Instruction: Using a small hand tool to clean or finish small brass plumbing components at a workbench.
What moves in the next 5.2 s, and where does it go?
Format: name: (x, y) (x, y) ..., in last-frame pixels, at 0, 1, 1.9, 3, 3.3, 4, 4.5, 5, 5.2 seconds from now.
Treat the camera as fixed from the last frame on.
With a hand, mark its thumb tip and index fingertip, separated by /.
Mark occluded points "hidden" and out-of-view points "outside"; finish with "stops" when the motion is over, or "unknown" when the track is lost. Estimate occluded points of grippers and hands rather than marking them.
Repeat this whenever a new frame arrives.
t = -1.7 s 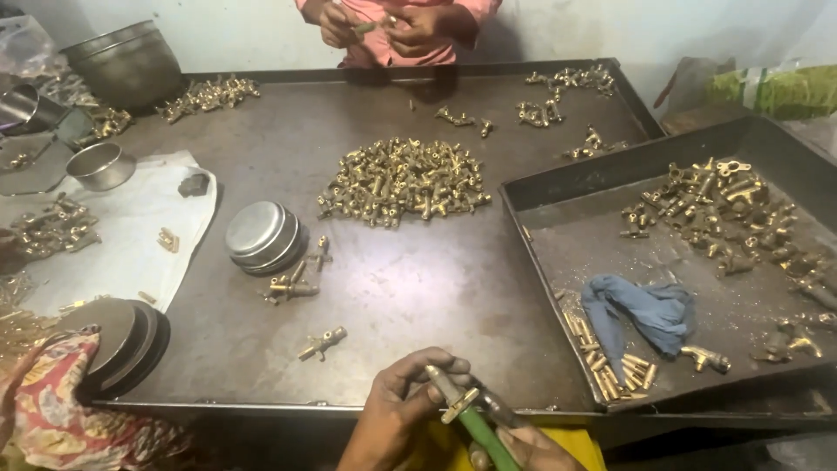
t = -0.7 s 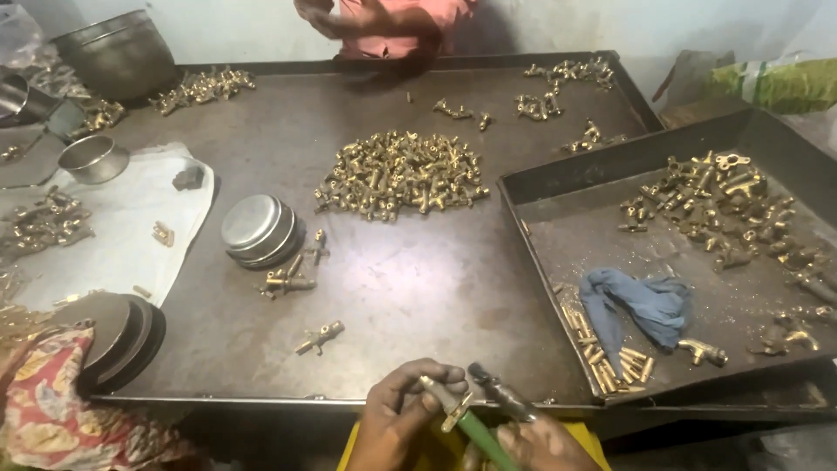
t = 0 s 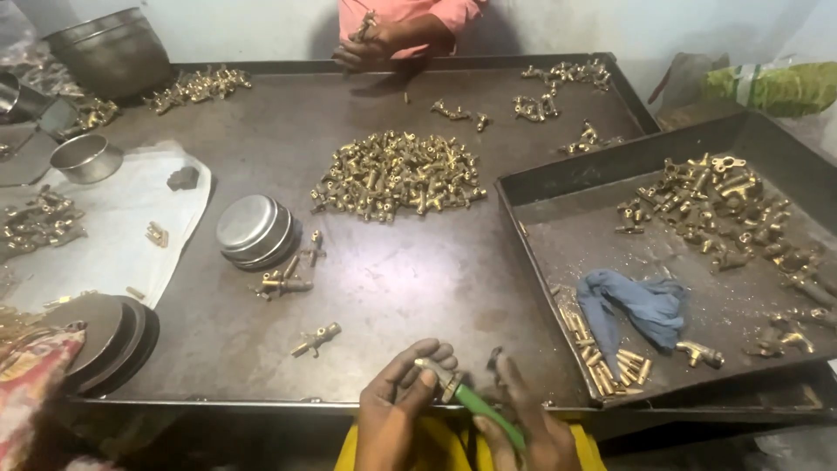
green-handled hand tool: (485, 411) (497, 415) (506, 386) (501, 348) (505, 348) (506, 347) (505, 349) (475, 395) (482, 394)
brass valve fitting: (439, 374) (447, 383) (142, 246) hidden hidden hidden hidden hidden hidden
brass valve fitting: hidden hidden hidden hidden hidden (407, 330) (406, 327) (424, 362) (434, 363)
left hand: (435, 372)/(434, 344) (438, 384)/(439, 353) (171, 322)/(181, 306) (399, 229)/(404, 216) (412, 289)/(411, 289) (414, 364)/(422, 357) (414, 348)/(417, 339) (420, 362)/(423, 337) (435, 371)/(424, 335)
right hand: (485, 410)/(508, 346) (494, 420)/(513, 353) (514, 400)/(537, 334) (497, 363)/(519, 308) (498, 363)/(522, 305) (502, 361)/(527, 304) (501, 364)/(529, 303) (470, 398)/(493, 326) (481, 400)/(495, 330)

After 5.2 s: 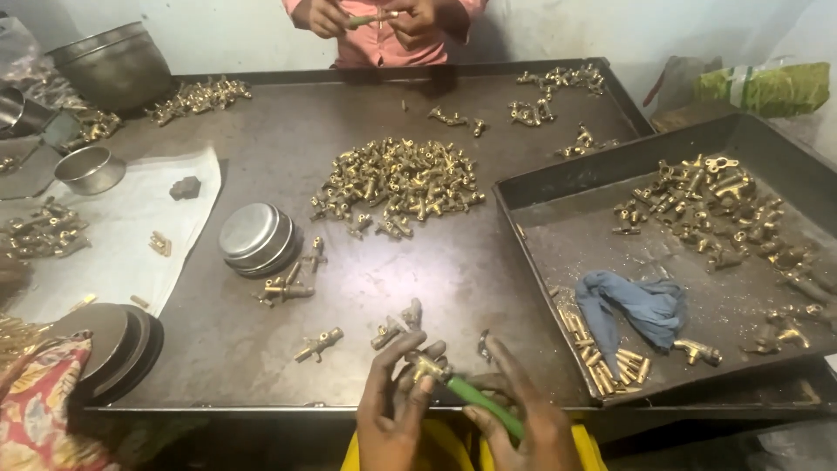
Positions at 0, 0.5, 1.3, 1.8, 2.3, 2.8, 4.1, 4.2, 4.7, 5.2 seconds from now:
green-handled hand tool: (476, 398) (473, 414) (491, 457) (491, 456) (483, 449) (462, 430) (476, 413) (476, 421) (479, 424) (490, 419)
brass valve fitting: (428, 368) (402, 395) hidden hidden hidden (418, 411) (442, 377) (444, 379) (390, 335) (444, 386)
left hand: (428, 376)/(417, 341) (386, 397)/(380, 358) (483, 440)/(490, 442) (480, 435)/(487, 444) (473, 441)/(478, 431) (452, 388)/(444, 385) (437, 383)/(440, 342) (437, 385)/(446, 344) (388, 354)/(361, 296) (439, 391)/(438, 348)
right hand: (475, 404)/(488, 334) (485, 413)/(504, 350) (509, 362)/(490, 336) (481, 416)/(494, 352) (520, 375)/(473, 332) (473, 432)/(487, 369) (493, 426)/(507, 357) (498, 432)/(492, 371) (503, 436)/(474, 444) (494, 435)/(510, 359)

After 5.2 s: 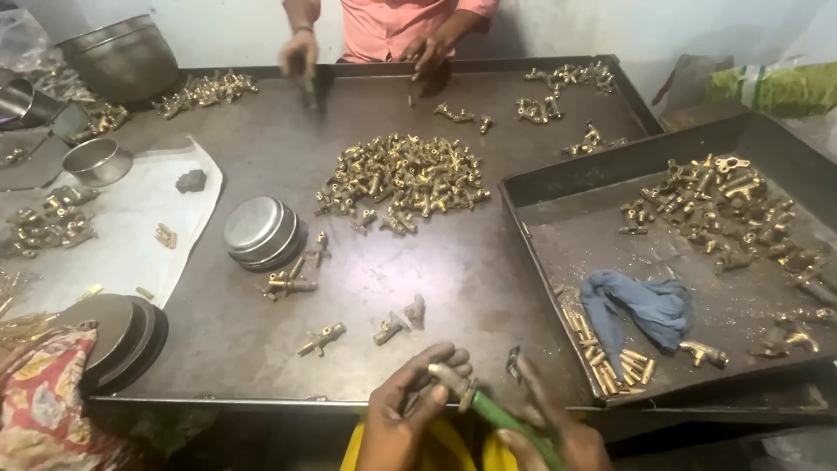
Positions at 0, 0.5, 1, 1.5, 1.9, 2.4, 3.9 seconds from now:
green-handled hand tool: (498, 416) (491, 415) (488, 412) (504, 410) (489, 398) (488, 390) (512, 456)
brass valve fitting: (452, 382) (444, 384) (424, 380) hidden hidden hidden hidden
brass valve fitting: (390, 328) (390, 328) (390, 328) (390, 328) (420, 349) (449, 369) (477, 442)
left hand: (447, 387)/(446, 344) (439, 388)/(437, 350) (417, 388)/(415, 352) (365, 323)/(357, 304) (401, 351)/(410, 336) (437, 374)/(445, 350) (508, 433)/(510, 426)
right hand: (501, 432)/(519, 356) (497, 428)/(511, 362) (491, 424)/(497, 343) (508, 419)/(520, 344) (495, 408)/(514, 351) (507, 406)/(493, 348) (489, 419)/(508, 340)

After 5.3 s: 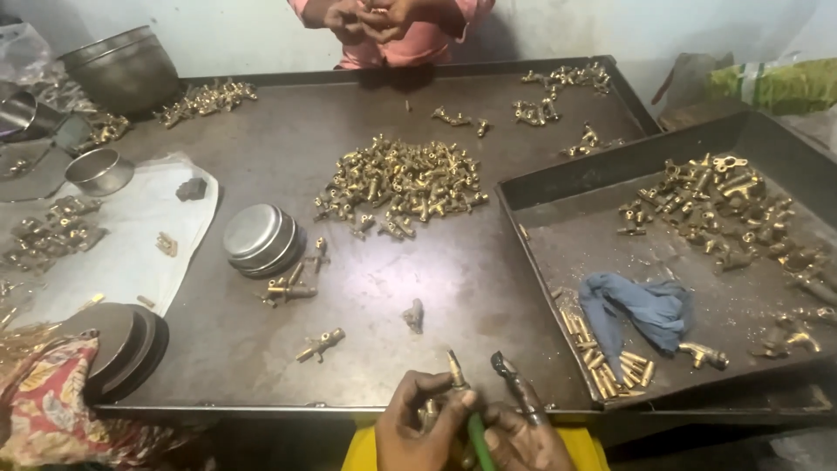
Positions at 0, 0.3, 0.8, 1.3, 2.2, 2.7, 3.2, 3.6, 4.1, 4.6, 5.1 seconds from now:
green-handled hand tool: (479, 440) (464, 430) (470, 414) (478, 421) (480, 415) (490, 426) (485, 423) (510, 415) (485, 390) (475, 392) (494, 406)
brass valve fitting: (428, 412) (410, 379) (439, 371) (440, 385) (412, 365) (443, 394) (436, 392) (139, 276) hidden hidden hidden
brass valve fitting: (413, 315) (413, 315) (413, 315) (413, 315) (413, 315) (413, 315) (413, 315) (413, 315) (426, 335) (439, 356) (425, 389)
left hand: (460, 395)/(451, 385) (377, 344)/(405, 337) (423, 353)/(432, 336) (438, 391)/(443, 354) (410, 367)/(407, 329) (437, 388)/(443, 364) (426, 386)/(431, 358) (257, 284)/(263, 276) (421, 332)/(423, 322) (438, 370)/(434, 355) (421, 400)/(428, 367)
right hand: (482, 435)/(479, 410) (483, 443)/(493, 375) (496, 431)/(508, 366) (501, 420)/(504, 367) (500, 427)/(516, 358) (486, 433)/(504, 363) (483, 430)/(492, 364) (522, 420)/(534, 363) (488, 394)/(505, 336) (490, 406)/(496, 341) (494, 412)/(526, 342)

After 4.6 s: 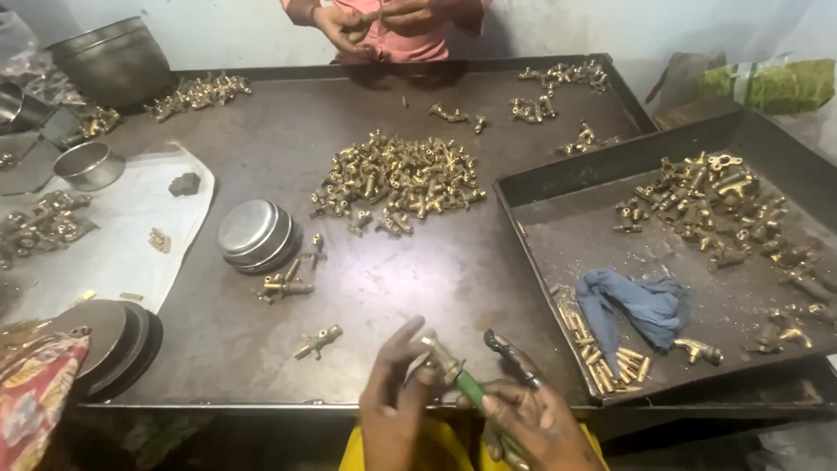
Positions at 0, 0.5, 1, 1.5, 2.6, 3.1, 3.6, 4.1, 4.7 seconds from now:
green-handled hand tool: (476, 394) (495, 407) (488, 459) (506, 462) (481, 441) (458, 440) (469, 425) (476, 434) (476, 419)
brass valve fitting: (442, 358) (428, 392) (449, 438) hidden (436, 413) (405, 384) (436, 380) (442, 394) (408, 359)
left hand: (439, 371)/(436, 357) (421, 402)/(429, 369) (479, 429)/(481, 418) (499, 442)/(496, 447) (469, 395)/(456, 388) (376, 346)/(401, 334) (420, 360)/(428, 339) (436, 384)/(445, 364) (391, 351)/(399, 326)
right hand: (491, 408)/(497, 342) (495, 414)/(527, 343) (528, 384)/(502, 352) (514, 399)/(512, 355) (486, 426)/(508, 357) (478, 450)/(485, 379) (487, 430)/(488, 374) (494, 428)/(472, 401) (493, 427)/(510, 360)

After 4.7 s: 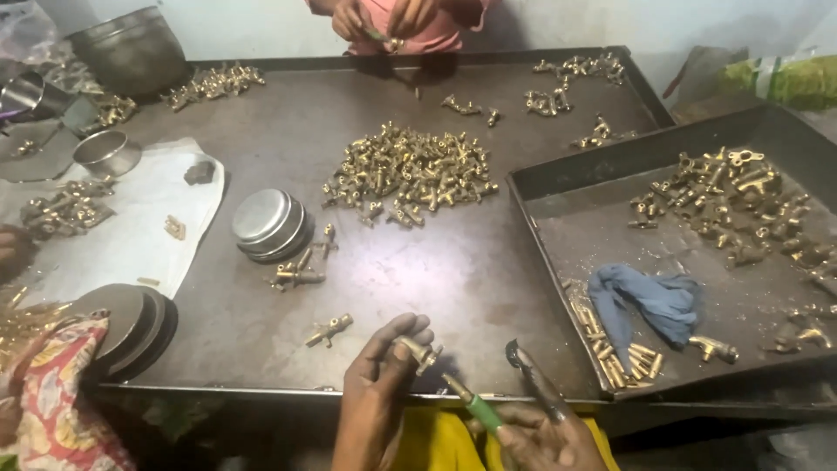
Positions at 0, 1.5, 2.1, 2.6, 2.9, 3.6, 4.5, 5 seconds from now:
green-handled hand tool: (485, 415) (521, 352) (518, 351) (522, 350) (519, 348) (507, 390) (475, 446) (510, 462)
brass valve fitting: hidden hidden hidden (444, 297) (454, 309) (456, 364) (436, 425) hidden
brass valve fitting: hidden hidden (443, 260) (453, 332) stops
left hand: (402, 345)/(410, 321) (364, 261)/(361, 236) (438, 269)/(431, 265) (442, 293)/(441, 292) (446, 296)/(442, 298) (454, 362)/(438, 321) (466, 411)/(467, 384) (503, 439)/(507, 443)
right hand: (502, 423)/(520, 357) (516, 366)/(538, 309) (518, 367)/(530, 315) (518, 364)/(538, 312) (523, 366)/(552, 302) (510, 395)/(524, 332) (490, 436)/(489, 359) (484, 430)/(505, 357)

